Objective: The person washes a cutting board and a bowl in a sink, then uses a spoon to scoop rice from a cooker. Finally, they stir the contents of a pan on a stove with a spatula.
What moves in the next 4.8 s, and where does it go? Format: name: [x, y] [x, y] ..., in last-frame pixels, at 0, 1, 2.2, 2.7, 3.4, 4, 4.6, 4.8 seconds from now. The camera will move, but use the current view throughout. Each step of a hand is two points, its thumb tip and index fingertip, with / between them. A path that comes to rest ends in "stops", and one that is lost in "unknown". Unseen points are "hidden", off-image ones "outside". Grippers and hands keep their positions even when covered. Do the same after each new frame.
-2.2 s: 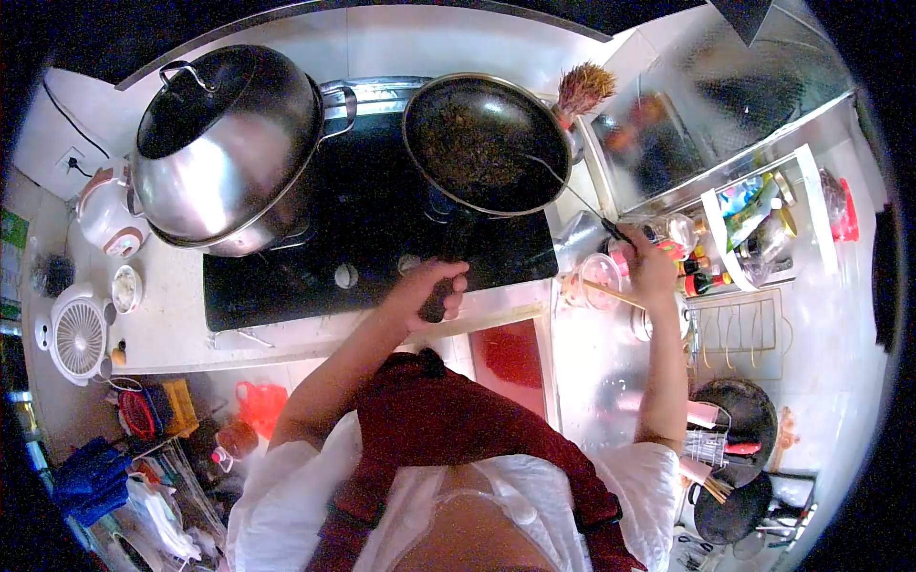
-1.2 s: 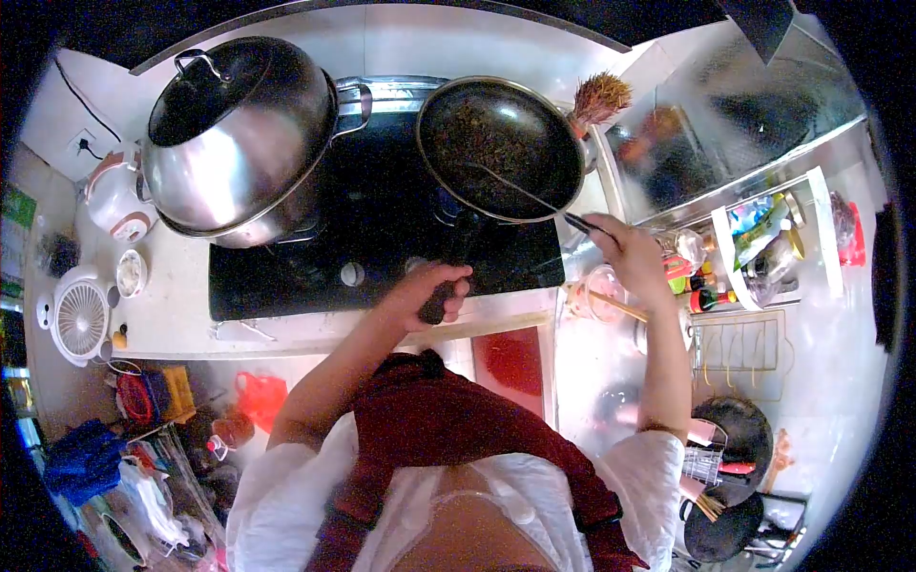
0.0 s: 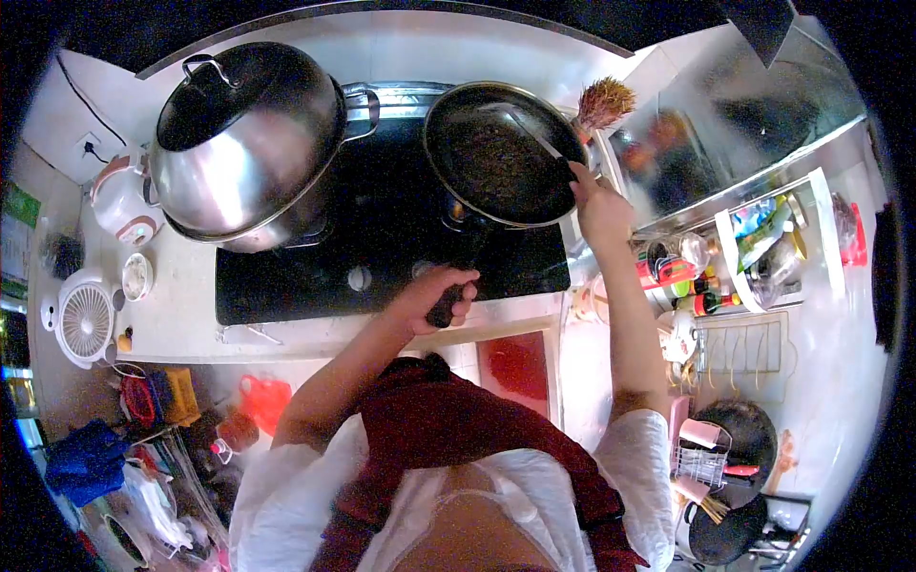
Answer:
metal spatula with black handle: [548, 149] [558, 178] [575, 200] [572, 197] [570, 210] [570, 231] [551, 197] [590, 216]
right hand: [578, 188]/[575, 167] [589, 226]/[590, 204] [612, 262]/[615, 248] [607, 255]/[610, 240] [614, 276]/[616, 261] [623, 278]/[620, 255] [614, 236]/[612, 220] [648, 248]/[643, 229]

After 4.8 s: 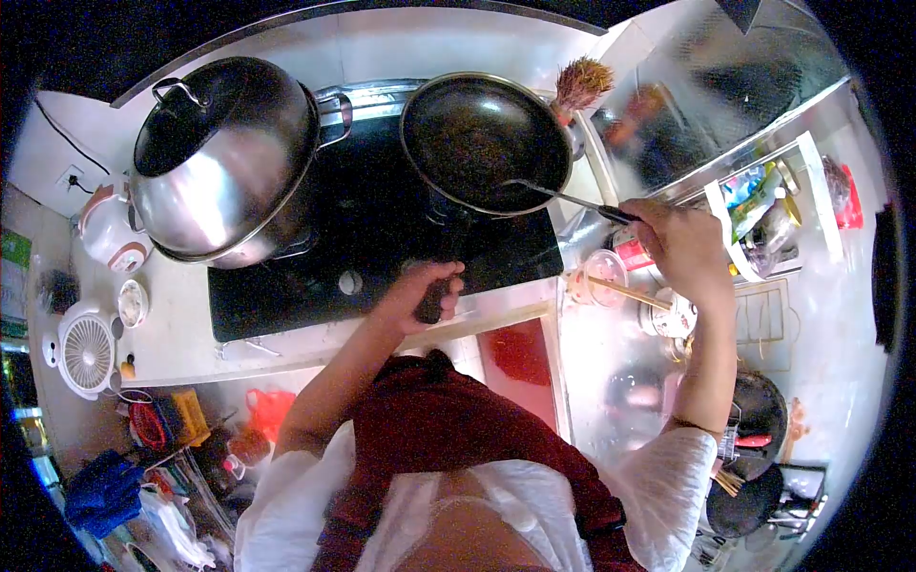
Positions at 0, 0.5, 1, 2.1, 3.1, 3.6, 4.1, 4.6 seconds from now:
metal spatula with black handle: [572, 200] [548, 197] [522, 180] [532, 137] [541, 188] [546, 193] [553, 194] [526, 180]
left hand: [449, 264]/[461, 269] [452, 289]/[457, 275] [448, 264]/[459, 269] stops
right hand: [635, 227]/[629, 208] [616, 221]/[610, 208] [590, 188]/[587, 178] [568, 168]/[562, 148] [587, 239]/[583, 216] [601, 248]/[595, 224] [601, 255]/[599, 231] [573, 238]/[570, 215]

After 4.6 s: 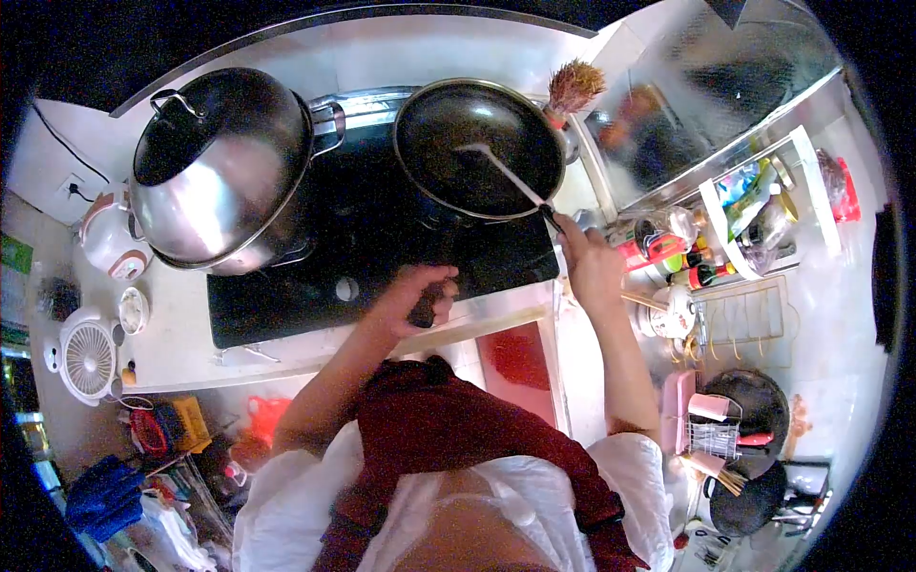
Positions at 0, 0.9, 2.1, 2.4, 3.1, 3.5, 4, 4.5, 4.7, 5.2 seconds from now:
metal spatula with black handle: [518, 183] [539, 172] [556, 194] [550, 179] [515, 158] [536, 167] [541, 169] [507, 160] [497, 156] [509, 152]
right hand: [565, 239]/[562, 217] [589, 234]/[585, 215] [605, 238]/[599, 218] [598, 233]/[595, 215] [557, 200]/[555, 183] [576, 214]/[576, 198] [591, 226]/[591, 209] [552, 205]/[553, 189] [538, 199]/[537, 180] [550, 196]/[550, 178]

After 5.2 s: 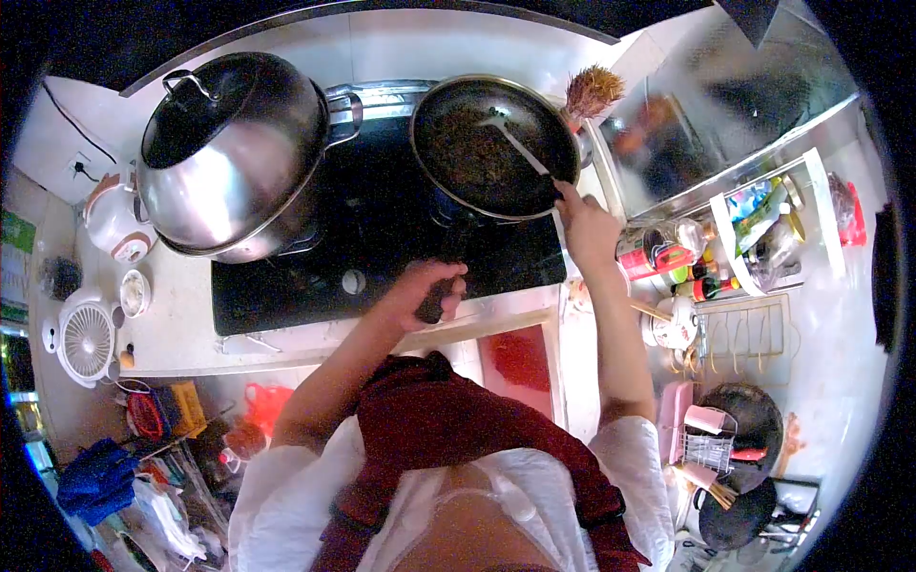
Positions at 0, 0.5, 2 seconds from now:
metal spatula with black handle: [527, 154] [516, 169] [561, 208]
right hand: [565, 202]/[566, 183] [560, 210]/[560, 192] [612, 268]/[608, 248]

